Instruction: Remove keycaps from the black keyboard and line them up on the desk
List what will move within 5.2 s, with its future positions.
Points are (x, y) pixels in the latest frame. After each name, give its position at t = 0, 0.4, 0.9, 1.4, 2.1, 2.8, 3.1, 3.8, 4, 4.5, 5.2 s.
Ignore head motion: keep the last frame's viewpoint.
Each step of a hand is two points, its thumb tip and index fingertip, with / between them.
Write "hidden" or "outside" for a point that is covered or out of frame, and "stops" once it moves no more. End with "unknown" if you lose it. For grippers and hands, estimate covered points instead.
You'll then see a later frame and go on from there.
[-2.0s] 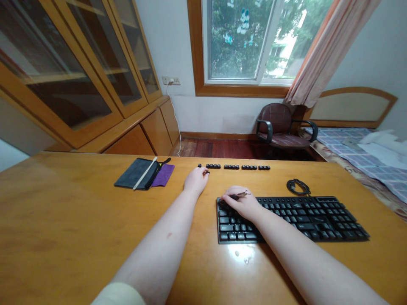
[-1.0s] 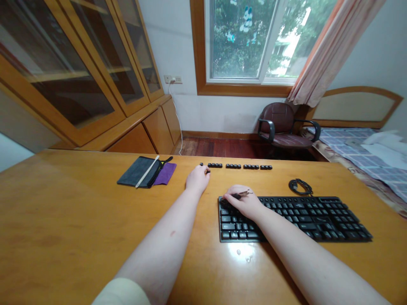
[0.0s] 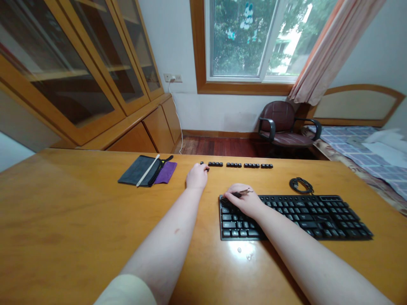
left hand: (206, 171)/(208, 169) (204, 170)/(206, 167) (205, 171)/(206, 168) (203, 171)/(200, 163) (203, 171)/(199, 165) (201, 171)/(199, 166) (201, 171)/(199, 166) (203, 171)/(205, 166) stops

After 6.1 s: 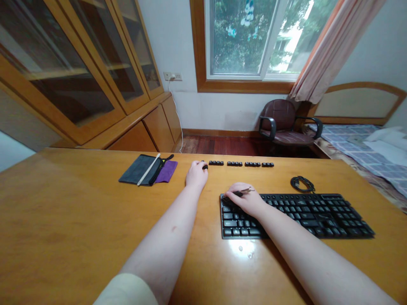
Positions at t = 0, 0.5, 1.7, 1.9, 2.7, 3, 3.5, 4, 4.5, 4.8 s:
left hand: (205, 169)/(207, 166) (205, 169)/(206, 166) (205, 170)/(206, 166) (204, 169)/(206, 168) (205, 168)/(206, 166) (205, 169)/(206, 166) (204, 169)/(203, 163) (204, 170)/(200, 163) (204, 170)/(200, 163) (203, 170)/(197, 159)

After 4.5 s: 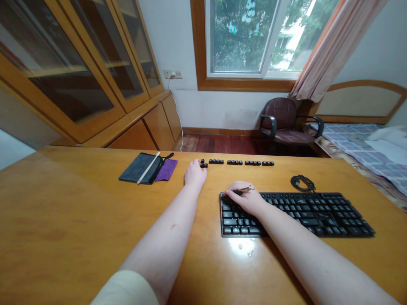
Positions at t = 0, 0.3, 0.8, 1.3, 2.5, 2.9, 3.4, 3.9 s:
wire keycap puller: (240, 191) (240, 192) (240, 191) (240, 192) (245, 184) (241, 185) (236, 188) (239, 194)
left hand: (204, 168)/(200, 162) (203, 168)/(197, 158) (205, 168)/(199, 158) (205, 168)/(200, 158) (197, 166)/(198, 158) (239, 210)/(235, 190) stops
right hand: (227, 192)/(227, 197) (227, 191)/(227, 197) (227, 192)/(227, 197) (227, 192)/(226, 197) (232, 183)/(235, 182) (233, 184)/(236, 190) (227, 193)/(231, 197) (226, 196)/(236, 204)

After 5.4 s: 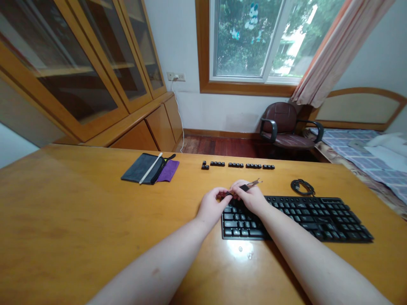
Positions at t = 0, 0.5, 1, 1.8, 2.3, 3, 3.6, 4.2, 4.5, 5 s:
black keycap: (224, 195) (225, 192) (227, 190) (220, 186) (212, 187) (216, 177) (214, 174) (212, 171) stops
left hand: (230, 197)/(229, 193) (225, 190)/(229, 189) (227, 191)/(230, 188) (221, 188)/(219, 182) (213, 191)/(214, 187) (216, 178)/(217, 175) (214, 176)/(215, 170) (212, 172)/(213, 170) stops

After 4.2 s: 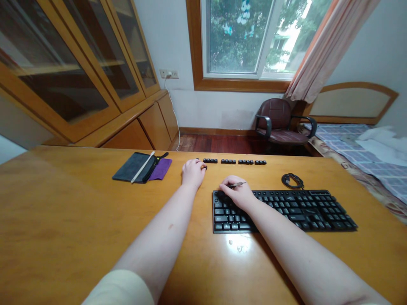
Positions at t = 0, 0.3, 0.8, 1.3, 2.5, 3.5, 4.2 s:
left hand: (204, 169)/(205, 167) (203, 167)/(204, 163) (204, 167)/(205, 166) (204, 166)/(205, 165) (203, 183)/(206, 180) (231, 212)/(227, 191) (233, 218)/(232, 190)
right hand: (220, 185)/(224, 191) (221, 186)/(224, 191) (221, 186)/(224, 191) (220, 186)/(223, 191) (227, 178)/(228, 181) (220, 191)/(227, 196) (225, 185)/(230, 193)

